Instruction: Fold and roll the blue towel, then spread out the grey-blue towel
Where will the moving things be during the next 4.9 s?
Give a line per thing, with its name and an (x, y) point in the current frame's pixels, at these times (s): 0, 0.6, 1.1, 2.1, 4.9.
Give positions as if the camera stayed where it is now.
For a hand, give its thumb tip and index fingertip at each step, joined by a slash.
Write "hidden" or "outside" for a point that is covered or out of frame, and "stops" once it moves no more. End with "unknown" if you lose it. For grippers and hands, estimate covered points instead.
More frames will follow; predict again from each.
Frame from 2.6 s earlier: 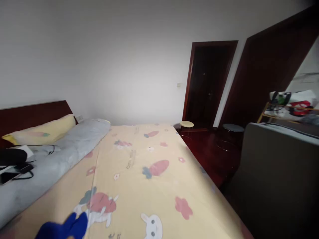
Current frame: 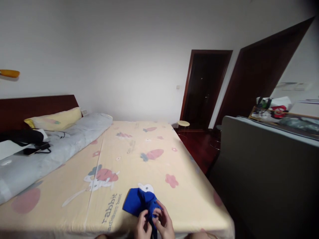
blue towel: (143, 204) (143, 204) (150, 213) (151, 209) (152, 201)
right hand: (155, 218)/(155, 203) (154, 222)/(157, 212) (175, 212)/(173, 204) (181, 200)/(180, 201) unknown

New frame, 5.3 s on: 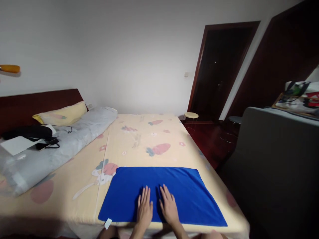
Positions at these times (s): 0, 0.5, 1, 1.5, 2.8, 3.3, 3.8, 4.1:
left hand: (149, 201)/(149, 189) (114, 206)/(112, 195) (148, 184)/(151, 175) (119, 176)/(120, 170) (148, 181)/(149, 173) (121, 205)/(119, 195) (103, 220)/(99, 204) (118, 205)/(112, 194)
right hand: (162, 199)/(161, 188) (208, 217)/(209, 206) (155, 186)/(154, 176) (192, 176)/(194, 171) (169, 180)/(170, 172) (204, 216)/(202, 204) (213, 219)/(213, 207) (199, 216)/(200, 203)

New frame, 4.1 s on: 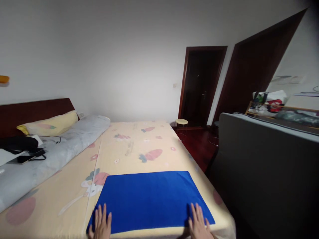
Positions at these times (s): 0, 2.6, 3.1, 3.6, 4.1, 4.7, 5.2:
blue towel: (150, 200) (150, 199) (151, 196) (142, 192) (148, 179) (154, 184) (153, 183)
left hand: (109, 216)/(102, 205) (150, 174)/(151, 171) (151, 171)/(149, 171) (138, 152)/(136, 153) (125, 148)/(125, 146) (123, 161)/(122, 157) (120, 162)/(120, 162)

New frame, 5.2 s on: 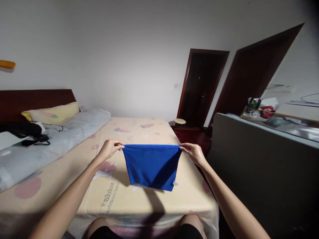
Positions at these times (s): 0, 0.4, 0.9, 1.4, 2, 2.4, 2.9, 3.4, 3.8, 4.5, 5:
blue towel: (152, 166) (151, 164) (147, 155) (147, 163) (147, 181) stops
left hand: (125, 146)/(124, 146) (124, 142)/(122, 144) (129, 133)/(125, 135) (126, 176)/(126, 176) (120, 207)/(123, 207) (143, 199)/(146, 187) (127, 211)/(133, 198) (121, 206)/(126, 204) (124, 189)/(126, 190) (126, 192)/(130, 187) (132, 202)/(135, 190)
right hand: (179, 147)/(179, 146) (178, 146)/(180, 148) (169, 135)/(170, 138) (169, 173)/(169, 176) (170, 203)/(172, 209) (150, 199)/(147, 190) (168, 211)/(167, 198) (172, 209)/(168, 204) (168, 187)/(166, 190) (169, 194)/(167, 189) (162, 204)/(162, 192)

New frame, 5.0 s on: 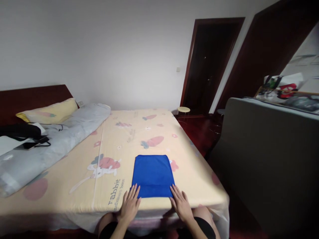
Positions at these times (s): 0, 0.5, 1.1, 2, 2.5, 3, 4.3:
blue towel: (153, 176) (153, 177) (153, 182) (154, 182) (153, 183) (153, 186) (152, 189)
left hand: (139, 199)/(141, 187) (130, 199)/(138, 191) (129, 194)/(130, 189) (128, 204)/(133, 195) (129, 198)/(132, 195) (133, 193)/(136, 188) (130, 192)/(133, 188)
right hand: (170, 199)/(169, 187) (176, 196)/(170, 191) (177, 192)/(176, 190) (179, 202)/(174, 193) (178, 194)/(175, 192) (174, 191)/(169, 186) (175, 189)/(174, 186)

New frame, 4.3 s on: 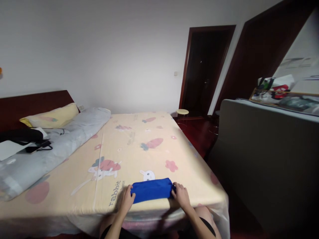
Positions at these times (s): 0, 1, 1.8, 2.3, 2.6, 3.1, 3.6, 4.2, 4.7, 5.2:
blue towel: (152, 190) (153, 188) (152, 190) (149, 189) (149, 188) (149, 180) (153, 187) (156, 182) (176, 161) (195, 146)
left hand: (130, 193)/(133, 189) (133, 201)/(138, 190) (132, 192)/(135, 186) (140, 200)/(146, 190) (134, 197)/(138, 189) (133, 193)/(136, 185) (156, 203)/(157, 195) (154, 215)/(147, 191) (143, 224)/(142, 199) (143, 220)/(141, 198)
right hand: (174, 189)/(173, 186) (179, 196)/(174, 188) (172, 186)/(168, 181) (167, 193)/(161, 185) (172, 191)/(166, 184) (165, 174)/(163, 170) (156, 181)/(151, 174) (162, 177)/(157, 170) (185, 148)/(180, 143) (203, 155)/(198, 151)

